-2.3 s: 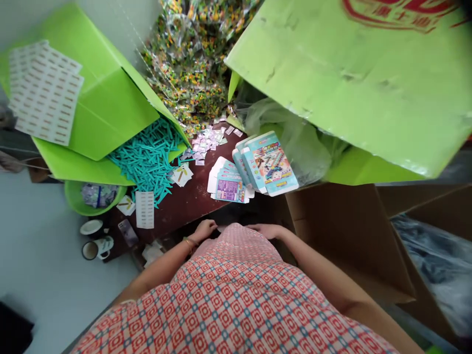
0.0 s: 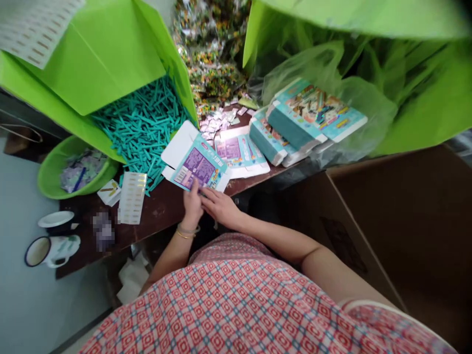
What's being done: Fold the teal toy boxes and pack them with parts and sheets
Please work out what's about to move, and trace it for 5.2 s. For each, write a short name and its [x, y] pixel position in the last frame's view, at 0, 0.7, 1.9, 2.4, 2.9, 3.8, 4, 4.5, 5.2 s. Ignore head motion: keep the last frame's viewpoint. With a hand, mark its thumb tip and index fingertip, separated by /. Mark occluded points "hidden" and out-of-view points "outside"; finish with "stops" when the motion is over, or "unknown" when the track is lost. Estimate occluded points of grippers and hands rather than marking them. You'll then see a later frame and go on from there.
teal toy box: [197, 165] [195, 209] [183, 233] [188, 231] [190, 239] [167, 202] [180, 196] [181, 204] [167, 210]
left hand: [198, 182]/[196, 175] [186, 210]/[183, 208] unknown
right hand: [207, 199]/[202, 191] [196, 203]/[200, 182] [182, 214]/[180, 215] [177, 217]/[179, 221] [188, 225]/[181, 217] [188, 216]/[176, 201] [189, 215]/[185, 211] [204, 172]/[204, 162] [177, 202]/[168, 201]

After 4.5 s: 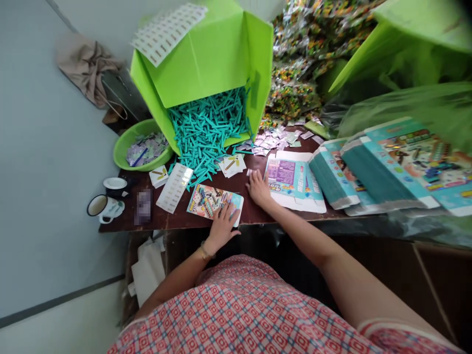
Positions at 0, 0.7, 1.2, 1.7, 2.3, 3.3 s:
teal toy box: [215, 205] [207, 208] [212, 217] [204, 210] [199, 211] [211, 193]
large clear plastic bag of parts: [413, 108] [413, 108] [413, 108] [413, 108] [413, 108] [453, 120]
left hand: [238, 226]/[238, 210] [195, 203]/[200, 209] [190, 223]/[204, 220] [177, 213]/[191, 213] [174, 218]/[190, 212] [281, 186]/[283, 172]
right hand: [248, 181]/[250, 171] [225, 207]/[216, 203] [240, 170]/[239, 172] [241, 163]/[241, 167] [205, 191]/[197, 187] [417, 85]/[441, 80]

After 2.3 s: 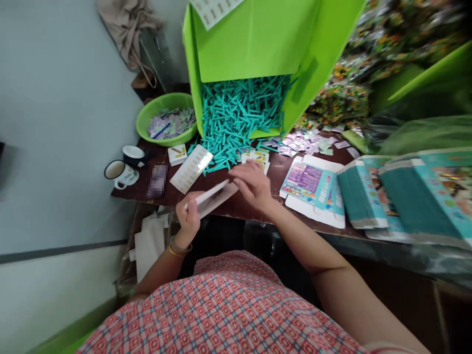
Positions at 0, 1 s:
teal toy box: [215, 198] [228, 182]
large clear plastic bag of parts: [431, 133] outside
left hand: [196, 199]/[209, 197] [301, 191]/[306, 177]
right hand: [230, 179]/[221, 173] outside

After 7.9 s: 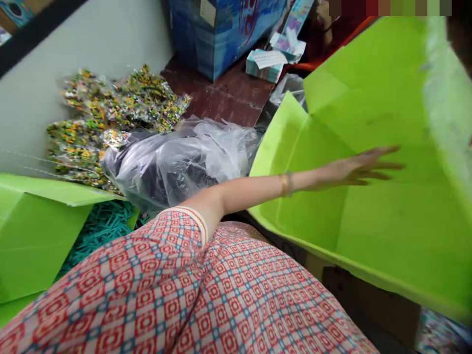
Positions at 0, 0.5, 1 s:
large green carton with red logo: [369, 167] [348, 152] [335, 143]

